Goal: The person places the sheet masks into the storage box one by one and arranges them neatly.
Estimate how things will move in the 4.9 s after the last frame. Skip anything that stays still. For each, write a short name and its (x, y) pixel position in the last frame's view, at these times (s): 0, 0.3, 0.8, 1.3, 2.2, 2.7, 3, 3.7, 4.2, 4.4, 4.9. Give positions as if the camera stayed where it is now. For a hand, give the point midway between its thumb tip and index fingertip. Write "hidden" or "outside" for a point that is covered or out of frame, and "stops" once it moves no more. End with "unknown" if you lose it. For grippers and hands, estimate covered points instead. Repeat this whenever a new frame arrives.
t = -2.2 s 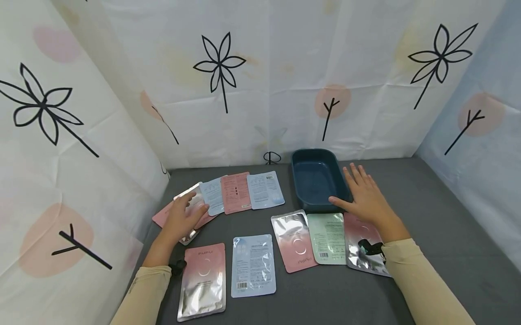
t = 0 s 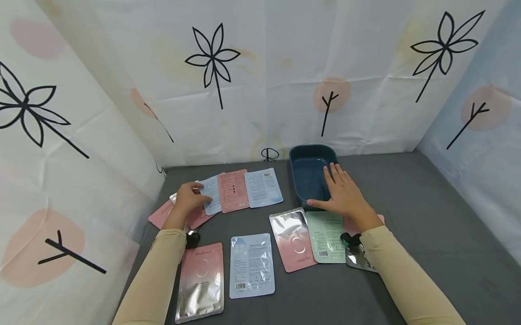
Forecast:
light blue sheet mask packet: (212, 194) (211, 194) (210, 196) (206, 196) (205, 186) (221, 179) (240, 178) (277, 173) (289, 177) (294, 178) (313, 178)
left hand: (204, 193) (204, 192) (203, 192) (198, 191) (198, 180) (213, 175) (231, 172) (266, 166) (283, 167) stops

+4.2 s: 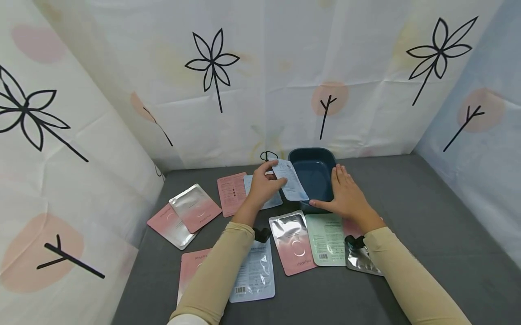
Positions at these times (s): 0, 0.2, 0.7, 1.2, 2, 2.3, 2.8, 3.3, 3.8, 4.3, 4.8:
light blue sheet mask packet: (288, 180) (293, 181) (312, 180) stops
left hand: (282, 169) (286, 170) (285, 172) (269, 173) (246, 181) (247, 182) (253, 187) (255, 190) (256, 190) (256, 185) (259, 180)

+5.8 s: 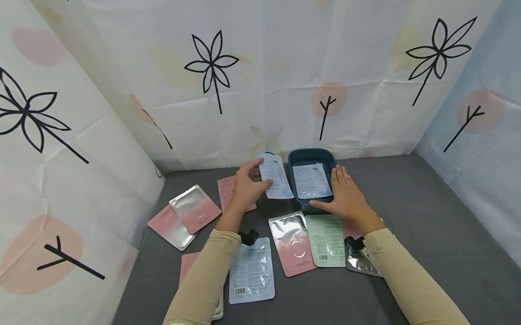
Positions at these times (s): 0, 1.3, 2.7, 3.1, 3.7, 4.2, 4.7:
light blue sheet mask packet: (275, 176) (284, 179) (311, 185) stops
left hand: (267, 170) (275, 172) (275, 177) (265, 177) (246, 180) (231, 184) (224, 187)

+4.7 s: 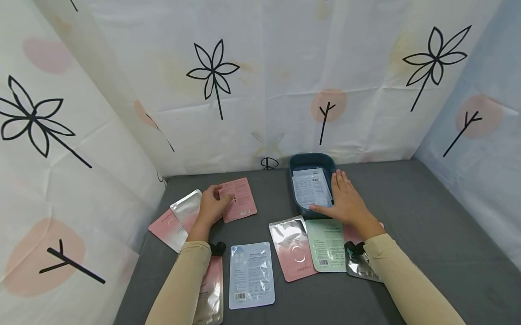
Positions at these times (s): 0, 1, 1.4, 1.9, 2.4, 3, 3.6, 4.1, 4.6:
pink printed sheet mask packet: (238, 200) (237, 200) (238, 200) (243, 199) (250, 199) (263, 195) (271, 192) (276, 189) (282, 186)
left hand: (224, 191) (232, 199) (231, 198) (233, 194) (241, 192) (252, 190) (260, 186) (266, 182) (273, 179)

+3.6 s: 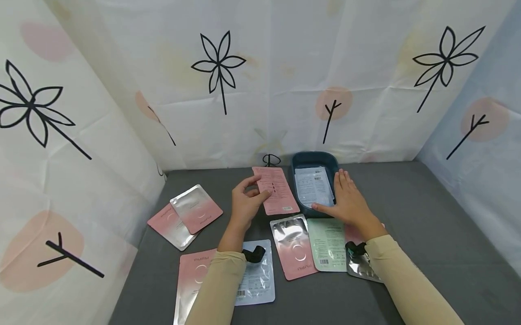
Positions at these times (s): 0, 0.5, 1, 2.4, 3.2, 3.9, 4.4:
pink printed sheet mask packet: (275, 190) (280, 187) (286, 184) (314, 188) stops
left hand: (264, 184) (269, 180) (276, 177) (287, 183) (247, 177) (205, 184) (176, 193)

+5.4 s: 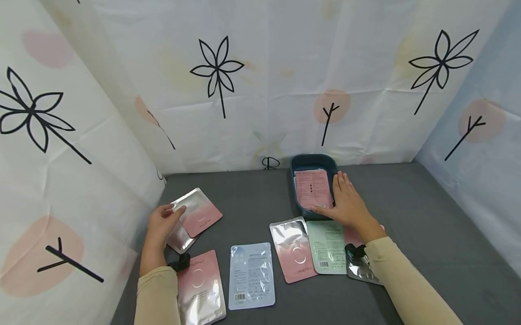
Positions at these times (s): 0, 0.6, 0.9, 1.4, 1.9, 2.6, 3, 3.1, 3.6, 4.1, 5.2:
pink and silver sheet mask packet: (196, 212) (196, 212) (196, 212) (195, 213) (198, 213) (206, 210) (208, 209) (210, 210) (228, 208) (246, 205) (286, 188)
left hand: (175, 207) (178, 208) (182, 211) (181, 215) (184, 215) (192, 207) (198, 202) (200, 200) (218, 195) (238, 190) (278, 174)

